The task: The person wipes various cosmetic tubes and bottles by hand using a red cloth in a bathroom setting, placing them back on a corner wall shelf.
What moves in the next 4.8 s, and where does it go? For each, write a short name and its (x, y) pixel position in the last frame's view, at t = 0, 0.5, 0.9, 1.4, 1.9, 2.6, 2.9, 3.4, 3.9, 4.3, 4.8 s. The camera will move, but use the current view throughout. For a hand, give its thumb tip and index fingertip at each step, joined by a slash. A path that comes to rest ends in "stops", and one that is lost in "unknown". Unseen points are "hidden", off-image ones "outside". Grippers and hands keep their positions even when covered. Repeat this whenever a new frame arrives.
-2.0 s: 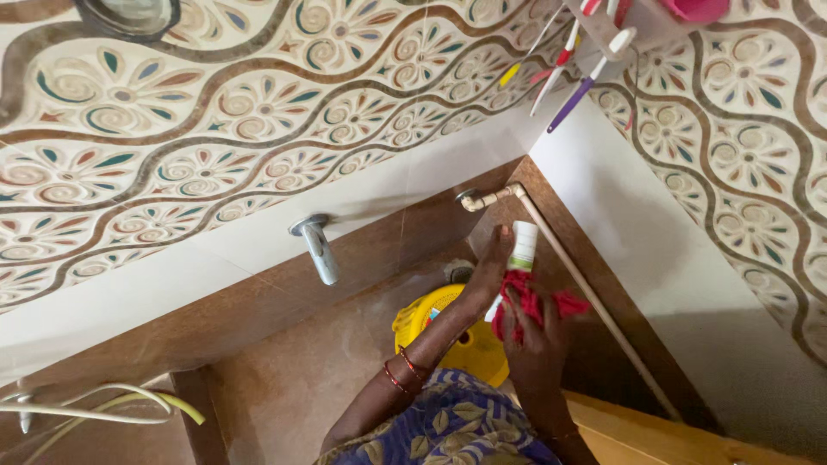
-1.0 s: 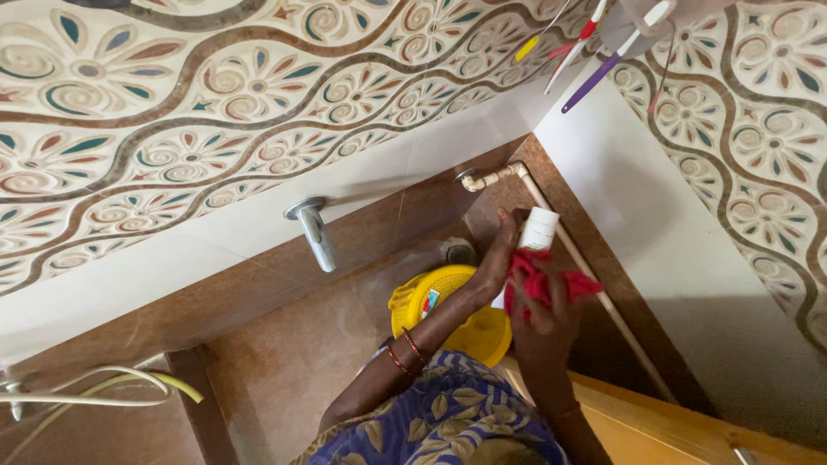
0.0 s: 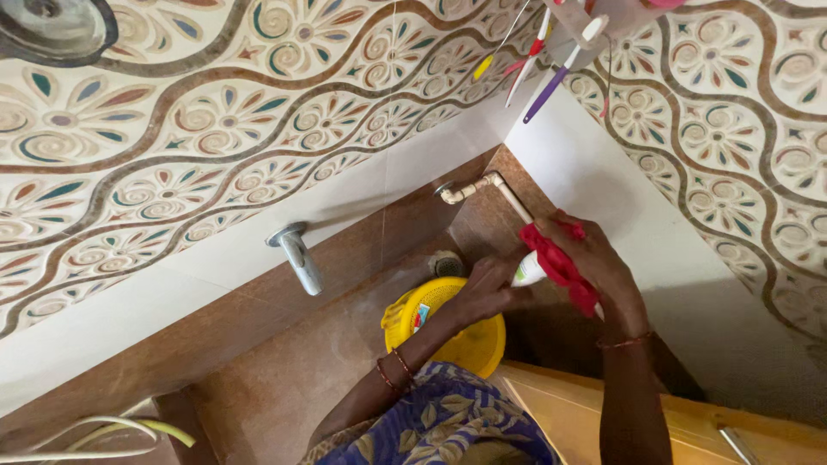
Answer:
white cosmetic tube: (530, 269) (514, 270) (511, 266) (505, 271) (505, 267) (507, 273) (504, 265) (510, 269) (498, 257) (516, 259) (511, 262)
red cloth: (558, 261) (532, 262) (519, 297) (520, 300) (521, 296) (539, 270) (514, 313) (521, 300) (506, 302) (529, 268) (535, 281)
left hand: (532, 296)/(533, 263) (507, 244)/(530, 253) (500, 233)/(523, 252) (473, 235)/(509, 234) (474, 237)/(513, 245) (477, 236)/(514, 239) (482, 234)/(516, 241) (480, 235)/(521, 243) (481, 223)/(509, 232) (511, 246)/(525, 244) (514, 240)/(509, 241)
right hand: (548, 227)/(541, 233) (506, 268)/(528, 250) (499, 296)/(514, 276) (496, 304)/(507, 280) (497, 302)/(507, 280) (514, 288)/(523, 261) (494, 318)/(499, 290) (497, 305)/(504, 276) (490, 318)/(495, 285) (504, 276)/(532, 244) (524, 282)/(542, 264)

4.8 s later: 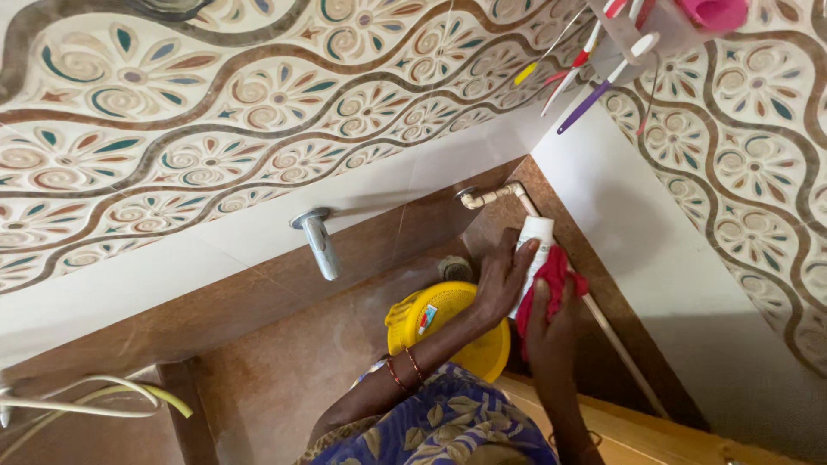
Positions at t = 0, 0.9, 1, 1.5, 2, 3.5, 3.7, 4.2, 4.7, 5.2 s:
white cosmetic tube: (527, 265) (548, 243) (551, 241) (523, 259) (531, 262) (528, 276) (526, 263) (524, 272) (517, 279) (525, 284)
red cloth: (550, 284) (555, 289) (565, 282) (551, 252) (562, 239) (569, 236) (542, 291) (534, 305) (520, 300) (525, 308)
left hand: (532, 242)/(526, 243) (545, 226)/(541, 229) (558, 233)/(549, 223) (516, 235)/(538, 234) (523, 234)/(544, 237) (523, 249)/(541, 243) (490, 244)/(541, 250) (485, 252)/(547, 272) (478, 251)/(534, 276) (489, 252)/(544, 277)
right hand: (540, 284)/(558, 268) (538, 281)/(570, 261) (535, 285)/(569, 261) (558, 255)/(575, 235) (550, 245)/(555, 228) (542, 262)/(550, 231) (519, 304)/(526, 276) (515, 320)/(522, 291) (504, 312)/(508, 284) (505, 313)/(509, 289)

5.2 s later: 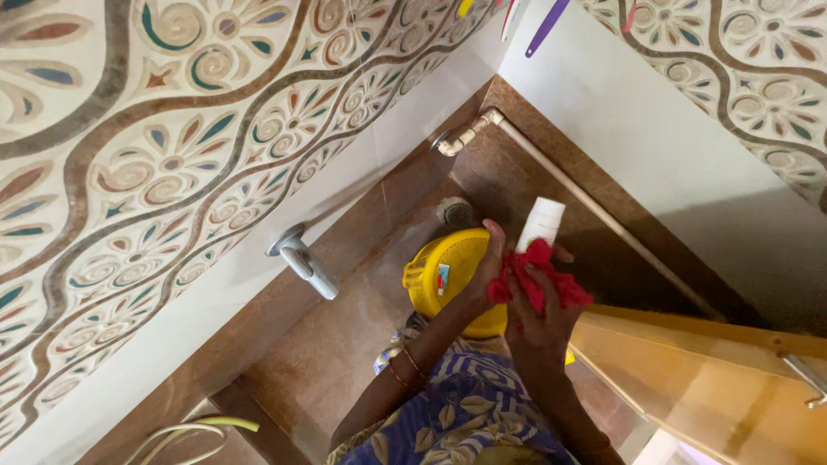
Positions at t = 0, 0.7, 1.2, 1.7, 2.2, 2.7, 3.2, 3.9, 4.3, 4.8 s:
white cosmetic tube: (534, 243) (535, 239) (533, 233) (542, 241) (532, 219) (528, 217) (525, 218) (532, 238) (551, 224) (542, 223)
red cloth: (538, 279) (591, 200) (587, 187) (583, 197) (569, 215) (556, 266) (552, 279) (540, 310) (573, 259) (562, 274)
left hand: (486, 219)/(553, 230) (503, 209)/(552, 208) (495, 205)/(547, 195) (551, 239)/(561, 243) (521, 204)/(526, 199) (514, 198)/(527, 189) (514, 199)/(517, 183) (516, 208)/(572, 218) (551, 217)/(540, 207) (542, 218)/(535, 216)
right hand: (518, 288)/(516, 263) (557, 236)/(561, 201) (552, 230)/(558, 193) (572, 204)/(573, 166) (563, 218)/(581, 191) (543, 260)/(565, 227) (542, 260)/(557, 231) (541, 267)/(533, 247) (593, 257)/(603, 233) (561, 259)/(586, 231)

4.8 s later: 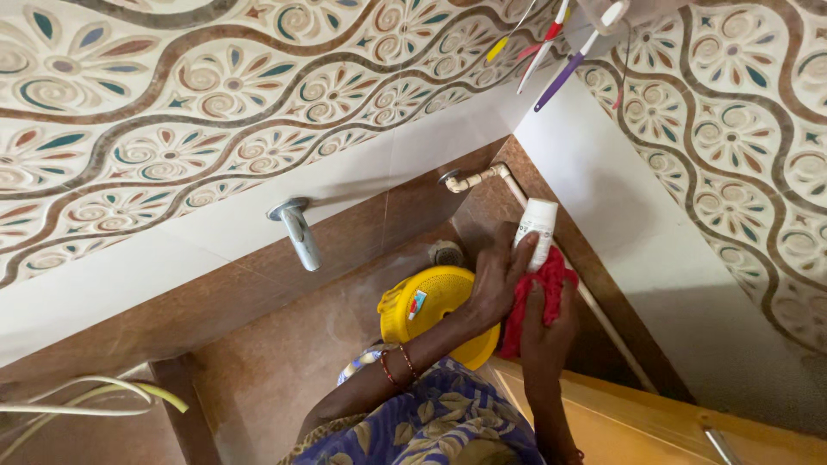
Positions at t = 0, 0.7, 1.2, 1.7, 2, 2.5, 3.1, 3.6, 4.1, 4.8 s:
white cosmetic tube: (532, 245) (546, 254) (526, 238) (513, 268) (516, 248) (505, 283) (483, 284) (485, 294) (486, 287) (505, 257)
red cloth: (541, 294) (573, 260) (540, 297) (553, 255) (526, 265) (522, 291) (510, 268) (514, 258) (505, 241) (550, 236)
left hand: (534, 240)/(527, 240) (555, 250)/(548, 240) (528, 209)/(539, 219) (524, 223)/(540, 222) (516, 225)/(533, 232) (499, 257)/(521, 269) (467, 251)/(494, 254) (467, 261)/(487, 261) (462, 256)/(483, 252) (472, 242)/(501, 255)
right hand: (544, 279)/(569, 261) (571, 249)/(578, 235) (554, 275)/(561, 250) (558, 222)/(565, 207) (525, 279)/(540, 245) (513, 305)/(524, 266) (501, 274)/(514, 246) (508, 268)/(522, 239) (501, 261)/(518, 222) (547, 230)/(551, 218)

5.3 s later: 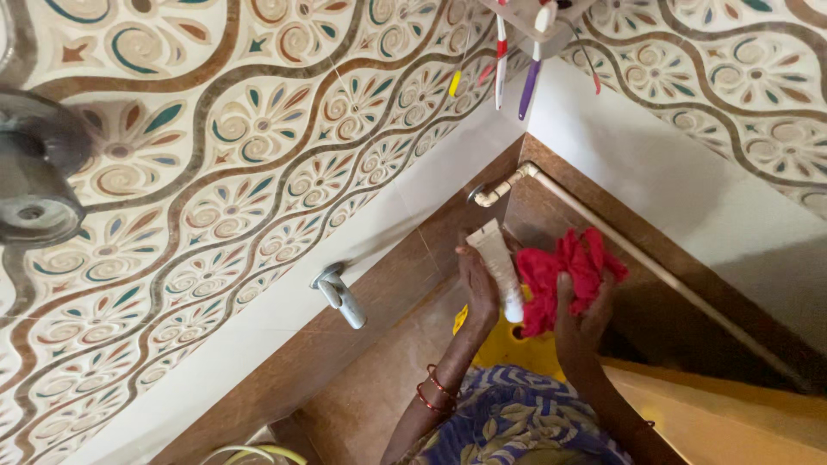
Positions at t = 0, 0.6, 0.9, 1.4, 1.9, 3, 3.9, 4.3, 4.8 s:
white cosmetic tube: (500, 267) (516, 278) (510, 272) (513, 288) (528, 255) (505, 270) (518, 256) stops
red cloth: (563, 275) (530, 289) (522, 287) (540, 252) (550, 244) (515, 254) (511, 290) (509, 283) (524, 280)
left hand: (472, 247)/(512, 242) (498, 249)/(523, 252) (488, 241)/(516, 248) (518, 253)/(530, 267) (541, 278)/(529, 255) (497, 245)/(524, 239) (479, 238)/(527, 232) (473, 236)/(525, 229) (499, 235)/(529, 246)
right hand: (549, 277)/(567, 253) (515, 291)/(524, 262) (511, 292)/(515, 262) (524, 248)/(531, 218) (541, 234)/(543, 218) (508, 262)/(524, 239) (503, 288)/(510, 263) (504, 287)/(507, 255) (511, 282)/(530, 251)

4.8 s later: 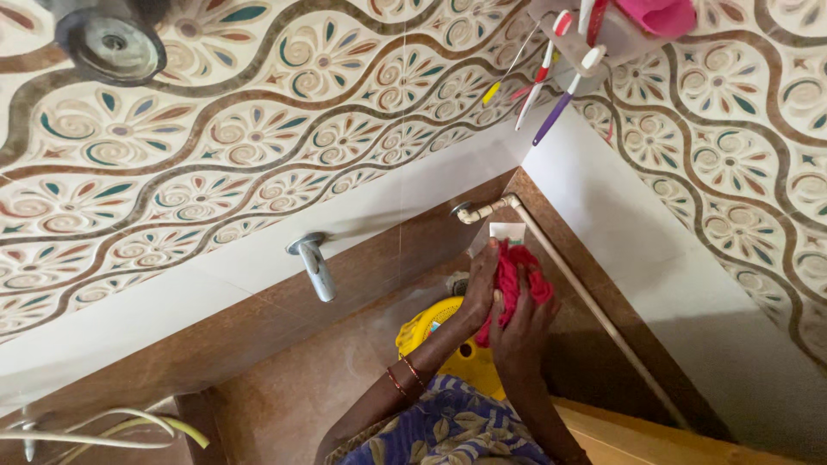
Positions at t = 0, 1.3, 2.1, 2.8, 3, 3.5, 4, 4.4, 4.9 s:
white cosmetic tube: (504, 265) (535, 237) (543, 238) (543, 244) (539, 241) (542, 270) (535, 266) (515, 280) (522, 275)
red cloth: (516, 287) (568, 278) (574, 279) (568, 273) (561, 270) (572, 239) (562, 225) (543, 248) (554, 241)
left hand: (493, 245)/(516, 263) (534, 219)/(555, 238) (559, 240)/(556, 229) (570, 257)/(569, 244) (544, 232)/(554, 235) (546, 250)/(558, 244) (504, 255)/(532, 242) (484, 263)/(513, 249) (495, 255)/(524, 236)
right hand: (503, 286)/(528, 261) (561, 278)/(564, 258) (559, 280)/(589, 268) (600, 258)/(604, 242) (560, 266)/(585, 242) (555, 256)/(558, 234) (542, 247)/(547, 229) (525, 267)/(528, 247) (533, 258)/(536, 237)

